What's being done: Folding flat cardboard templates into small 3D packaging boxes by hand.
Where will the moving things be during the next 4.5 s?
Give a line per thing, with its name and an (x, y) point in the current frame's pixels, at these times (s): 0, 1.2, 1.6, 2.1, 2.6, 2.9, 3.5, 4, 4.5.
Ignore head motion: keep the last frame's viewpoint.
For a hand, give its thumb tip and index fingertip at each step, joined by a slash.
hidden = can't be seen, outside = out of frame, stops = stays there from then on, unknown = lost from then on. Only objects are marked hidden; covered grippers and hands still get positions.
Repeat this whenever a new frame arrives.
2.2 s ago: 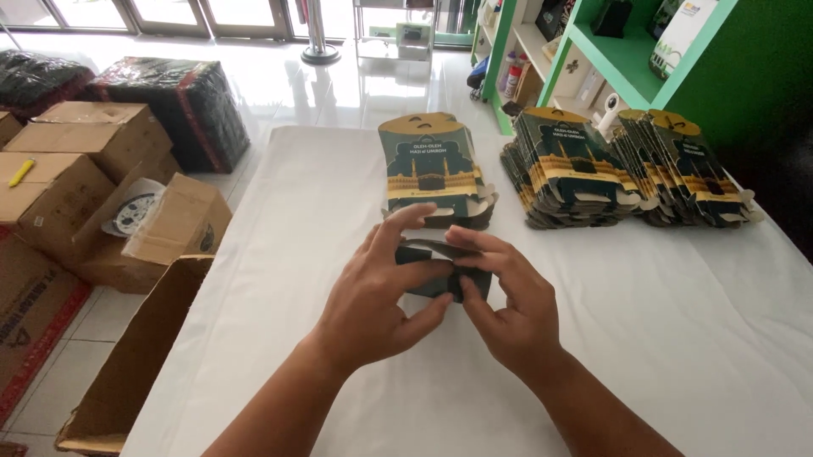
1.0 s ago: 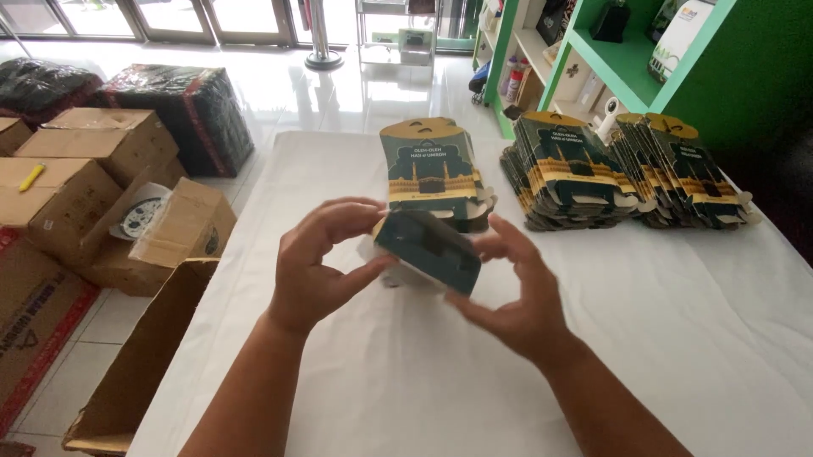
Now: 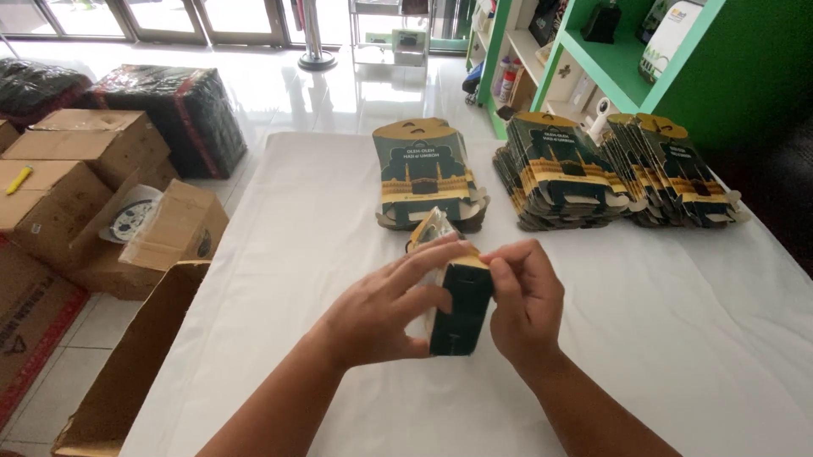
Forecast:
green and gold cardboard gift box: (455, 289) (441, 270) (438, 265) (446, 276) (441, 276) (446, 272) (443, 214) (423, 259) (420, 259)
left hand: (450, 345)/(450, 306) (451, 314)/(427, 271) (438, 301)/(406, 214) (441, 328)/(427, 252) (430, 320)/(420, 269) (439, 299)/(425, 247) (412, 249)/(352, 201) (447, 306)/(396, 202) (440, 299)/(385, 205)
right hand: (500, 264)/(487, 263) (413, 331)/(472, 222) (453, 294)/(472, 229) (452, 319)/(478, 249) (452, 314)/(469, 268) (461, 297)/(485, 249) (478, 247)/(516, 208) (484, 253)/(468, 249) (507, 247)/(495, 240)

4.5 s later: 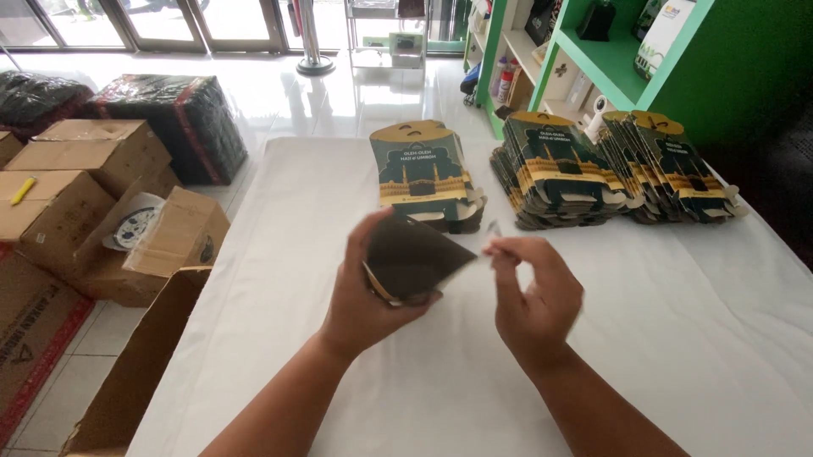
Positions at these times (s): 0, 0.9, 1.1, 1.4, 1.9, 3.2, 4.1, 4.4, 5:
green and gold cardboard gift box: (414, 260) (420, 272) (424, 273) (423, 274) (423, 273) (424, 277) (423, 277) (417, 268) (424, 278)
left hand: (435, 299)/(378, 207) (434, 299)/(411, 242) (424, 281)/(416, 249) (420, 275)/(410, 245) (418, 273)/(408, 244) (414, 279)/(394, 248) (413, 273)/(393, 264) (408, 264)/(398, 233) (411, 266)/(411, 260)
right hand: (499, 246)/(488, 240) (452, 273)/(448, 233) (443, 278)/(440, 244) (448, 277)/(459, 239) (451, 274)/(461, 237) (445, 281)/(462, 255) (445, 282)/(462, 261) (445, 286)/(452, 272) (476, 270)/(447, 262)

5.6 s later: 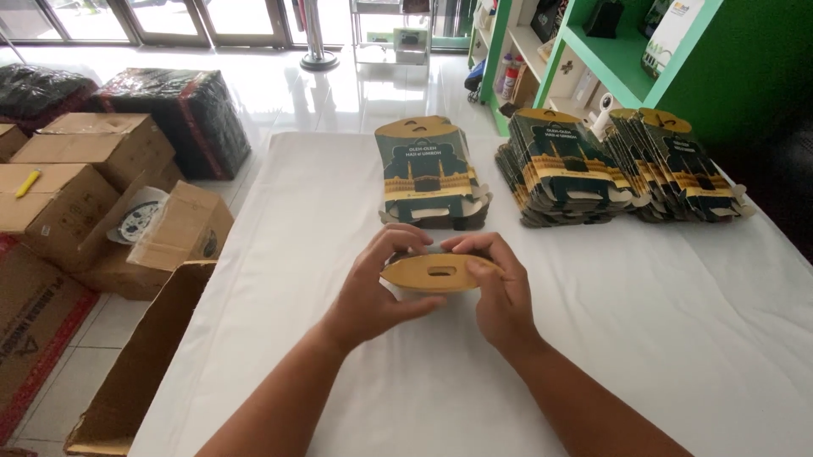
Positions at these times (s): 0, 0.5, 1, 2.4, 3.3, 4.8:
green and gold cardboard gift box: (438, 273) (428, 260) (431, 260) (121, 359) hidden hidden
green and gold cardboard gift box: (426, 166) (426, 166) (426, 166) (426, 166) (426, 170) (448, 231)
left hand: (443, 296)/(420, 254) (429, 281)/(406, 265) (428, 280)/(408, 262) (77, 310)/outside (424, 284)/(416, 262) (433, 253)/(431, 238)
right hand: (472, 258)/(457, 253) (458, 273)/(462, 254) (449, 281)/(459, 253) (421, 297)/(424, 248) (383, 190)/(421, 167) (489, 251)/(485, 216)

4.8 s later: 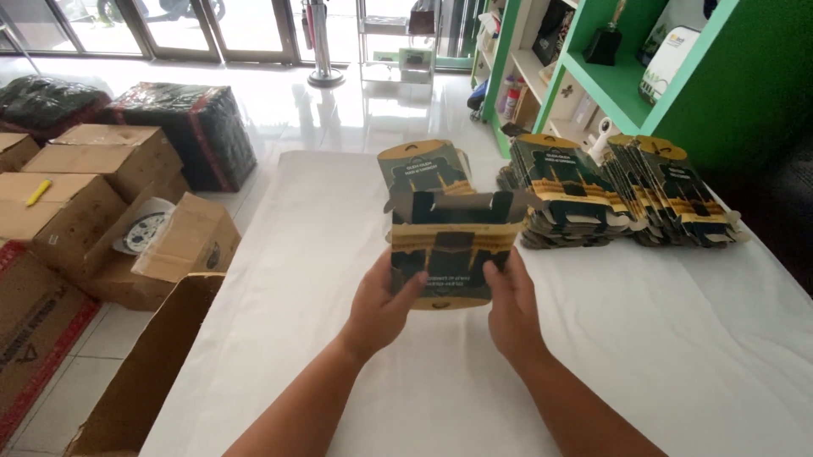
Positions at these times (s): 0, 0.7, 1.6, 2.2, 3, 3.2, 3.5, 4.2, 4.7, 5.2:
green and gold cardboard gift box: (451, 249) (443, 264) (442, 287) (440, 278) (450, 280) (448, 278) (437, 280) (444, 284) (445, 278) (440, 268)
left hand: (436, 269)/(434, 255) (454, 307)/(417, 237) (415, 288)/(414, 274) (436, 303)/(445, 286) (436, 302)/(432, 302) (437, 300)/(432, 300) (418, 293)/(383, 212) (430, 321)/(424, 286) (445, 309)/(436, 297) (448, 304)/(415, 272)
right hand: (491, 268)/(487, 234) (465, 286)/(527, 236) (477, 289)/(475, 278) (447, 318)/(471, 287) (447, 307)/(444, 297) (447, 309)/(462, 293) (446, 316)/(485, 290) (460, 332)/(459, 294) (464, 310)/(456, 307) (460, 345)/(446, 296)

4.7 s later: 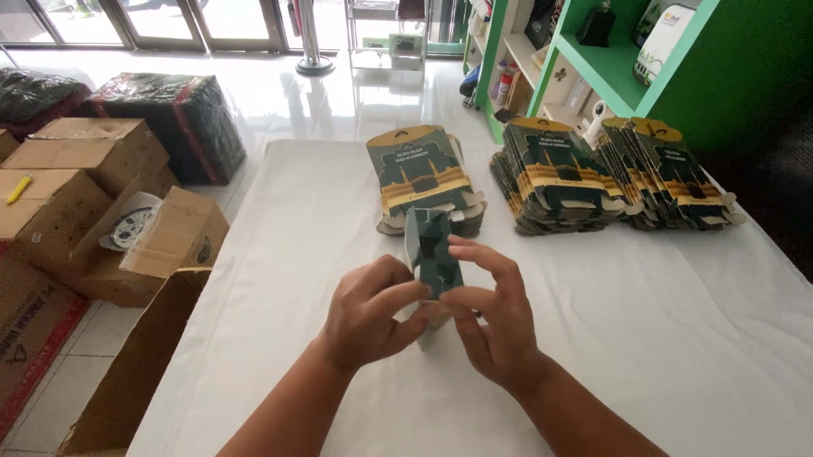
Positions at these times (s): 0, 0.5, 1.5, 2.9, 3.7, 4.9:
green and gold cardboard gift box: (434, 269) (429, 259) (453, 274) (427, 263) (424, 259) (453, 278)
left hand: (435, 301)/(426, 289) (439, 295)/(404, 264) (434, 298)/(408, 303) (439, 286)/(432, 273) (391, 251)/(362, 209) (443, 329)/(436, 284)
right hand: (455, 302)/(446, 299) (451, 338)/(436, 288) (450, 272)/(451, 272) (439, 291)/(441, 249) (437, 298)/(462, 245) (459, 279)/(458, 226)

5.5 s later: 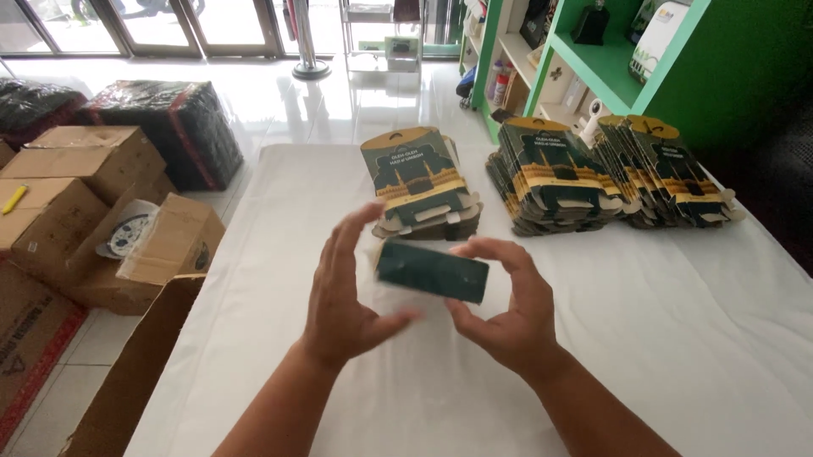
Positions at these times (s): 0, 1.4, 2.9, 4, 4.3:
green and gold cardboard gift box: (431, 272) (433, 217) (416, 269) (427, 279) (426, 276)
left hand: (422, 311)/(369, 212) (391, 252)/(371, 231) (450, 313)/(401, 223) (414, 284)/(399, 263) (416, 281)/(404, 253)
right hand: (450, 299)/(472, 246) (470, 252)/(500, 215) (460, 279)/(461, 266) (450, 298)/(466, 262) (453, 274)/(458, 255)

